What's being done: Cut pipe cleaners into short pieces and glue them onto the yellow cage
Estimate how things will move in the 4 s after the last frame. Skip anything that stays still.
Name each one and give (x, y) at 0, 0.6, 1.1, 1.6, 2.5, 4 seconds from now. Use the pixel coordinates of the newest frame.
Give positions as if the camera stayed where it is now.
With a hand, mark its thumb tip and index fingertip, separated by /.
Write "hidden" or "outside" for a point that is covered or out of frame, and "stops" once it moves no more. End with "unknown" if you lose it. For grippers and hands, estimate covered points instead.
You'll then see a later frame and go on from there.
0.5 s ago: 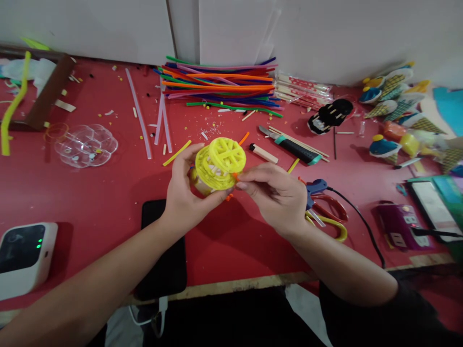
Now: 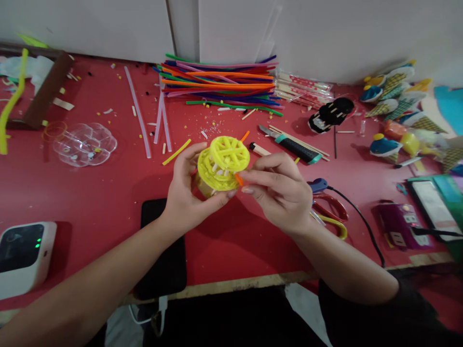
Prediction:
yellow pipe cleaner cage: (221, 165) (222, 165) (223, 165) (223, 166) (149, 133) (207, 155)
short orange pipe cleaner piece: (239, 180) (240, 179) (239, 180) (239, 180) (145, 127) (225, 166)
left hand: (236, 200)/(210, 148) (238, 200)/(210, 149) (238, 201)/(211, 149) (238, 201)/(212, 150) (158, 147)/(145, 130) (223, 184)/(188, 141)
right hand: (242, 187)/(236, 178) (242, 183)/(237, 181) (241, 184)/(236, 182) (241, 185)/(236, 182) (229, 166)/(220, 168) (236, 175)/(240, 168)

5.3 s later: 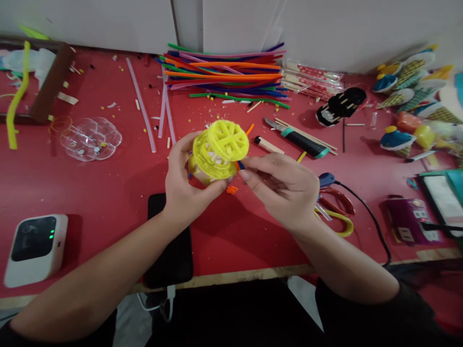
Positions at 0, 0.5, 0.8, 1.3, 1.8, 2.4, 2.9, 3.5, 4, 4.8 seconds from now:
yellow pipe cleaner cage: (218, 151) (218, 151) (219, 151) (220, 151) (219, 150) (219, 148) (219, 154) (217, 158) (217, 157) (206, 146)
short blue pipe cleaner piece: (242, 166) (241, 166) (239, 166) (241, 166) (238, 163) (240, 169) (238, 170) (235, 176) (236, 173) hidden
left hand: (235, 185)/(201, 138) (236, 187)/(202, 138) (236, 188)/(204, 137) (235, 187)/(203, 137) (238, 191)/(204, 136) (235, 198)/(201, 137) (235, 199)/(202, 138) (235, 190)/(203, 145) (237, 194)/(202, 145) (224, 174)/(189, 133)
right hand: (243, 173)/(234, 168) (244, 174)/(231, 170) (242, 174)/(231, 170) (245, 173)/(235, 170) (245, 176)/(235, 173) (240, 180)/(233, 172) (246, 182)/(239, 183) (241, 190)/(232, 194) (242, 188)/(233, 191) (241, 172)/(237, 174)

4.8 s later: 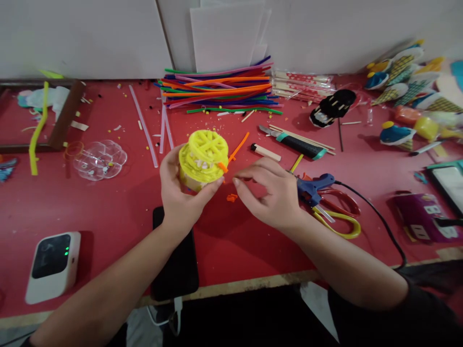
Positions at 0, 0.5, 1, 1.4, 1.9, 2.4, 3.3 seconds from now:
yellow pipe cleaner cage: (203, 160) (217, 168) (218, 168) (215, 166) (177, 150) (181, 151) (183, 152)
short orange pipe cleaner piece: (223, 168) (238, 180) (241, 180) (236, 184) (234, 184) (233, 194) hidden
small clump of orange pipe cleaner pieces: (232, 198) (232, 198) (232, 198) (232, 198) (232, 198) (230, 199) (228, 158)
left hand: (222, 184)/(187, 150) (228, 191)/(202, 155) (230, 193)/(203, 156) (232, 194)/(199, 154) (190, 171)/(173, 148) (194, 171)/(178, 147) (190, 166)/(176, 151)
right hand: (238, 181)/(235, 183) (241, 183)/(240, 188) (245, 183)/(246, 189) (243, 184)/(242, 193) (242, 186)/(241, 192) (238, 201)/(230, 198) (237, 156)/(233, 162)

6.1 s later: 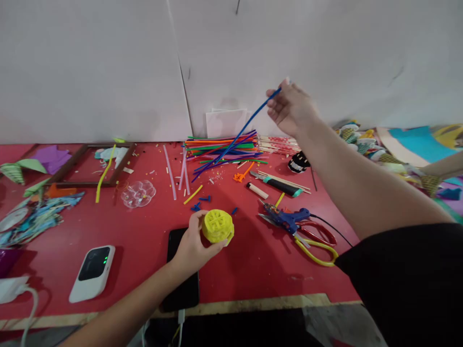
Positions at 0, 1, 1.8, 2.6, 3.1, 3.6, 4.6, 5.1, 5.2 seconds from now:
yellow pipe cleaner cage: (218, 227) (220, 234) stops
long blue pipe cleaner: (250, 120) hidden (267, 175) (242, 164) (323, 152) (272, 158) (301, 195) (308, 196) (308, 196)
short yellow pipe cleaner: (193, 195) (193, 195) (193, 195) (232, 173) (254, 160) (257, 169) stops
bent blue pipe cleaner piece: (196, 206) (196, 206) (200, 208) hidden hidden (208, 190) stops
long dark blue pipe cleaner: (216, 164) (205, 185) (221, 163) stops
left hand: (223, 241)/(209, 216) (185, 203)/(189, 202) (203, 206)/(203, 198) (214, 214)/(220, 201) (224, 194)/(225, 197) (213, 173)/(214, 163) (223, 254)/(226, 216) (224, 254)/(227, 219) (224, 254)/(227, 220)

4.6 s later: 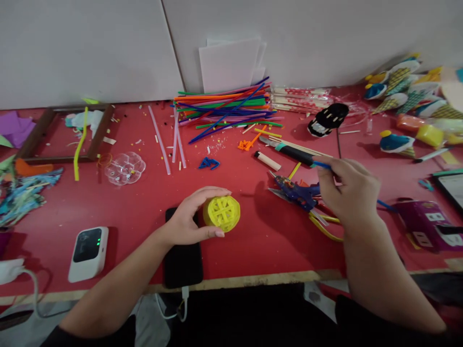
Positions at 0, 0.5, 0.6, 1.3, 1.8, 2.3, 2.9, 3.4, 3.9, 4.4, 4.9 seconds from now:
long blue pipe cleaner: (323, 166) (333, 166) (335, 167) (333, 169) (325, 201) (271, 224) (260, 194) (278, 228) (274, 235) (277, 237) (284, 242)
left hand: (225, 238)/(227, 195) (225, 237)/(228, 198) (225, 237)/(228, 199) (226, 236)/(229, 201) (221, 227)/(224, 197) (211, 205)/(208, 208) (218, 209)/(215, 223) (219, 211)/(210, 221) (221, 214)/(211, 224) (217, 211)/(209, 223) (232, 236)/(232, 199)
right hand: (322, 168)/(310, 162) (323, 168)/(311, 163) (324, 168)/(312, 163) (322, 169)/(309, 165) (311, 188)/(299, 178) (252, 214)/(239, 215) (238, 209)/(250, 218) (226, 221)/(246, 219) (227, 223)/(246, 220) (232, 214)/(242, 216) (242, 216)/(242, 219)

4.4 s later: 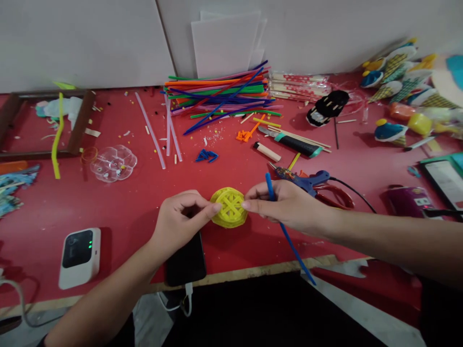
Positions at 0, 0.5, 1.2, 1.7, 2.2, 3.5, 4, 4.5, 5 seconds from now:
yellow pipe cleaner cage: (229, 206) (230, 209) (226, 220) (216, 215) (210, 197) (179, 138) (216, 123) (220, 121) (220, 121)
long blue pipe cleaner: (284, 229) (291, 235) (275, 229) (271, 230) (266, 232) (270, 227) (268, 233) (219, 223) (183, 225)
left hand: (219, 206)/(211, 219) (235, 230)/(234, 193) (221, 207)/(220, 188) (199, 187)/(216, 179) (225, 219)/(212, 182) (192, 136)/(166, 111) (231, 129)/(212, 103) (245, 187)/(240, 189) (226, 178)/(221, 182)
right hand: (236, 209)/(245, 210) (246, 210)/(246, 213) (255, 183)/(246, 197) (246, 198)/(253, 221) (236, 201)/(236, 208) (241, 194)/(235, 202) (243, 187)/(245, 192) (263, 193)/(259, 181) (330, 182)/(308, 179)

